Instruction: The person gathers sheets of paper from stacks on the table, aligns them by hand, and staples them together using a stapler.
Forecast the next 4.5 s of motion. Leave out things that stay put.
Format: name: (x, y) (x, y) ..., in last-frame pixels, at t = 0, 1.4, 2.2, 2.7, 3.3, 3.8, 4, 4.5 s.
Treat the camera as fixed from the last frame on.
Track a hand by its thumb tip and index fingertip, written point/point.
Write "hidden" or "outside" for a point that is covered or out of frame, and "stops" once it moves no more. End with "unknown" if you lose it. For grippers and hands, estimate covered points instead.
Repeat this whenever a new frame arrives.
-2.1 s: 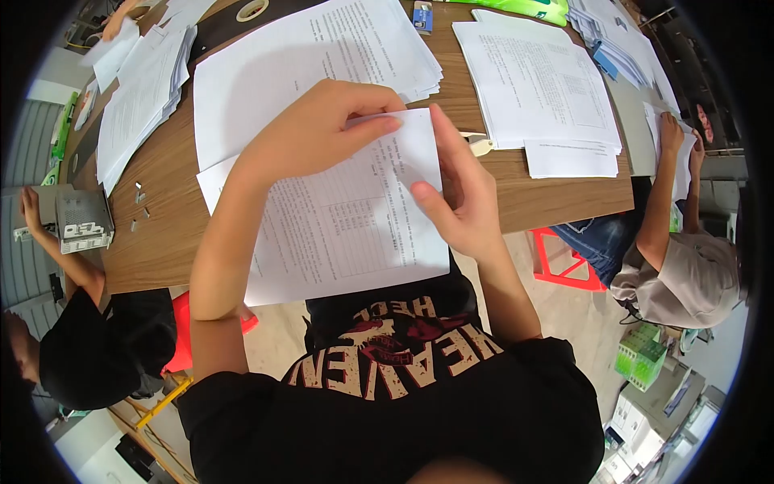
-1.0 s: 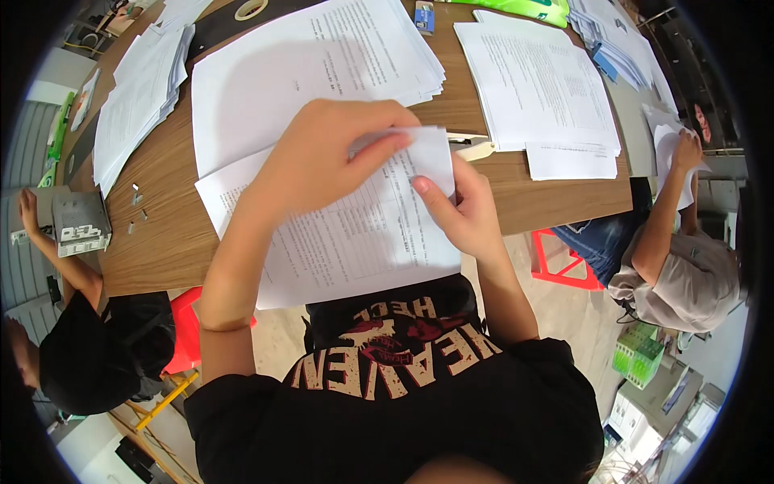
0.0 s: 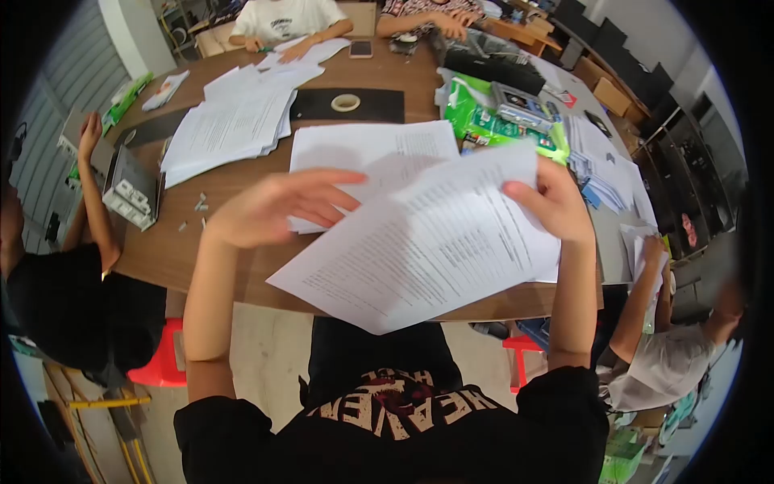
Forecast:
set of printed white sheets: (417, 240) (384, 205) (387, 220) (395, 201) (401, 205) (381, 200) (362, 220) (365, 255)
left hand: (301, 228)/(357, 184) (342, 278)/(342, 258) (346, 281)/(347, 269) (343, 271)/(348, 270) (343, 272)/(346, 266) (290, 270)/(294, 205) (163, 198)/(283, 165) (296, 246)/(306, 223)
right hand: (511, 183)/(502, 162) (419, 278)/(420, 259) (423, 278)/(422, 266) (419, 273)/(415, 262) (428, 272)/(424, 259) (461, 258)/(457, 253) (482, 246)/(474, 236) (515, 286)/(481, 235)

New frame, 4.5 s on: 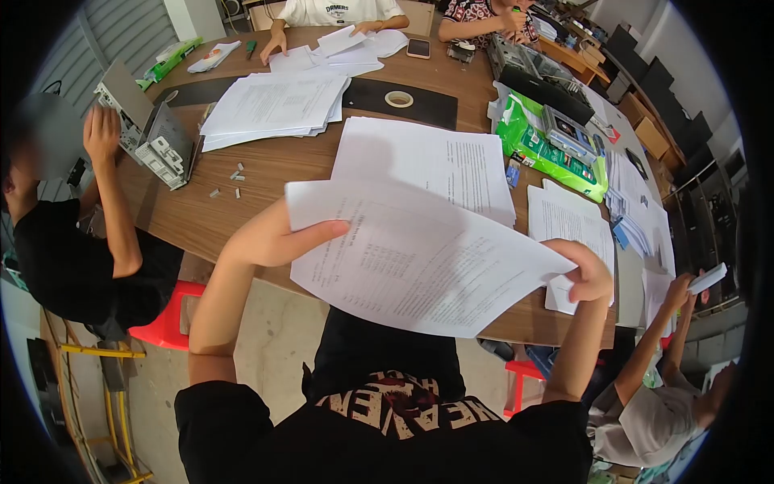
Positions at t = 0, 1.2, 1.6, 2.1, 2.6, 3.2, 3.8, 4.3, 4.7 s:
set of printed white sheets: (411, 257) (418, 212) (360, 259) (402, 282) (431, 281) (420, 287) (426, 296) (422, 298) (403, 265)
left hand: (346, 236)/(358, 214) (337, 260)/(336, 248) (299, 216)/(296, 208) (399, 229)/(410, 218) (441, 236)/(439, 237) (453, 244)/(447, 242) (460, 254)/(460, 252) (454, 256)/(456, 252) (420, 216)/(417, 213)
right hand: (544, 312)/(521, 257) (478, 290)/(479, 281) (531, 278)/(542, 205) (448, 237)/(448, 230) (498, 266)/(494, 266) (503, 288)/(513, 258) (501, 278)/(506, 254) (497, 275)/(502, 254) (505, 283)/(512, 263)

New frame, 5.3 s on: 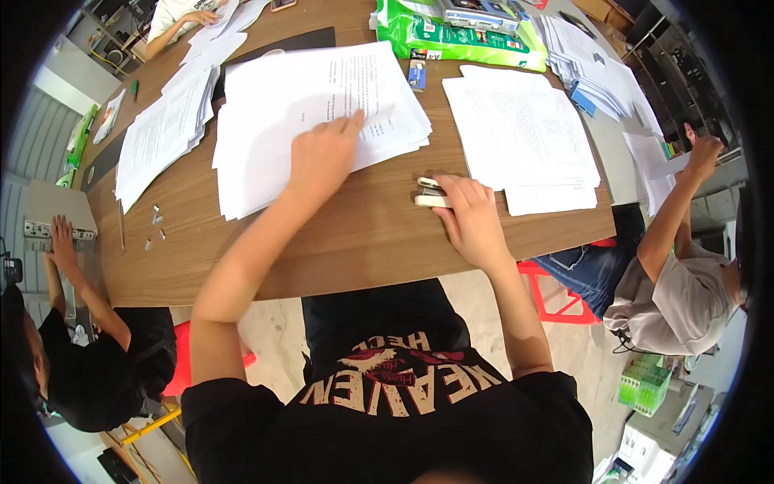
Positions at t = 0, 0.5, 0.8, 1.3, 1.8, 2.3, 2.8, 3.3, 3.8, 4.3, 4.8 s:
set of printed white sheets: (317, 121) (324, 124) (346, 106) stops
set of printed white sheets: (522, 131) (522, 131) (522, 131) (531, 140) (535, 135) (611, 107) (356, 108) (343, 127) (359, 128) (268, 121) (321, 149)
left hand: (343, 132)/(356, 113) (360, 146)/(363, 129) (424, 129)/(417, 107) (528, 98)/(522, 79) (529, 102)/(523, 86) (590, 54)/(578, 34) (281, 187)/(287, 161) (283, 198)/(292, 169) (287, 208)/(290, 179) (244, 203)/(261, 167) (161, 227)/(191, 169)

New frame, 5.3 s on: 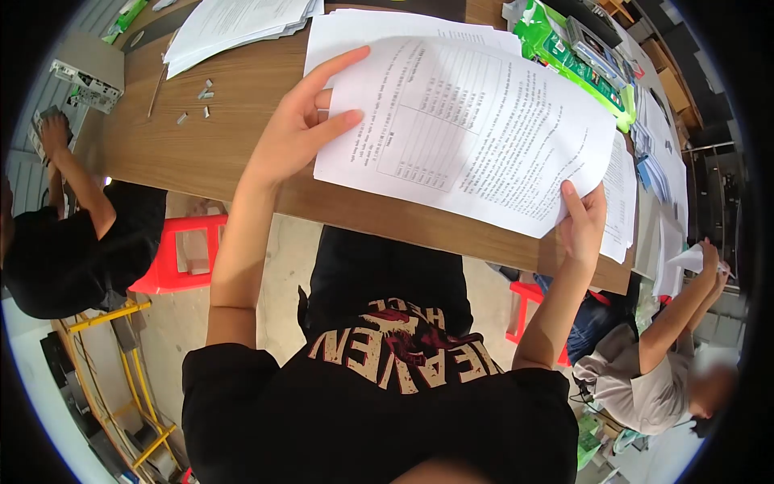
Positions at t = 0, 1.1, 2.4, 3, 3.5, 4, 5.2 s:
cream stapler: (520, 195) (520, 195) hidden (523, 194) (534, 175) (525, 168) hidden
set of printed white sheets: (460, 131) (427, 190) (428, 188) (406, 191) (407, 196) (407, 202) (438, 194)
left hand: (358, 117)/(361, 58) (339, 166)/(340, 128) (442, 106)/(445, 115) (465, 112)/(467, 108) (487, 134)/(487, 132) (489, 144)/(495, 141) (403, 146)/(424, 130)
right hand: (568, 183)/(572, 158) (538, 216)/(534, 203) (516, 178)/(507, 182) (533, 204)/(555, 183) (543, 192)/(550, 169) (531, 180)/(544, 161) (550, 165)/(545, 165)

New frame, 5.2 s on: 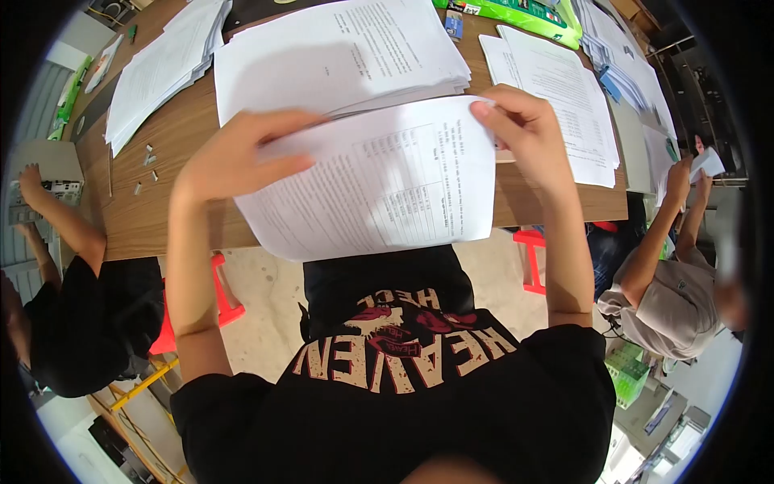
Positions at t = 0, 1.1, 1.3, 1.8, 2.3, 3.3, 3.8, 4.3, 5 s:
set of printed white sheets: (373, 181) (345, 53) stops
set of printed white sheets: (562, 99) (562, 99) (562, 99) (575, 115) (599, 104) (378, 87) (239, 146) (268, 196) (332, 186)
left hand: (303, 153)/(321, 127) (285, 135)/(306, 103) (467, 101)/(483, 92) (549, 70)/(535, 68) (599, 84)/(589, 71) (316, 170)/(314, 152) (246, 223)/(231, 197) (292, 260)/(280, 240) (227, 216)/(221, 179)
right hand: (475, 110)/(472, 111) (531, 115)/(536, 90) (601, 142)/(606, 130) (594, 144)/(597, 132) (618, 137)/(627, 125) (447, 147)/(435, 124) (421, 168)/(396, 142) (415, 155)/(409, 148) (500, 116)/(495, 106)

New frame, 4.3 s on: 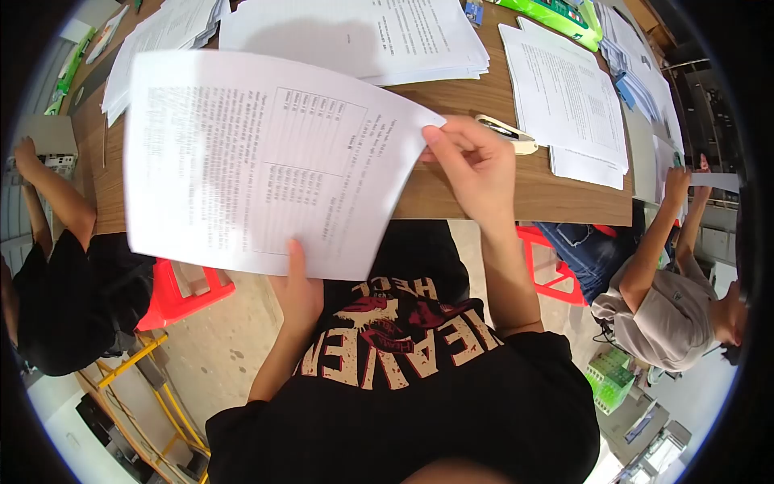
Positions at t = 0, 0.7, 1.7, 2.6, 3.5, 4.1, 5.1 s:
cream stapler: (509, 136) (509, 136) (509, 136) (509, 136) (505, 109) (504, 119) (528, 144)
set of printed white sheets: (266, 167) (336, 159) (348, 108) (365, 154) (366, 168) (360, 170) (358, 139)
left hand: (288, 238)/(276, 216) (220, 188)/(217, 148) (223, 199)/(226, 184) (424, 64)/(426, 63) (446, 79)/(465, 77) (446, 90)/(457, 89) (217, 127)/(224, 100)
right hand: (430, 134)/(424, 126) (524, 103)/(521, 92) (470, 155)/(467, 142) (433, 180)/(428, 154) (498, 123)/(523, 104) (493, 131)/(510, 112) (509, 60)/(511, 73)

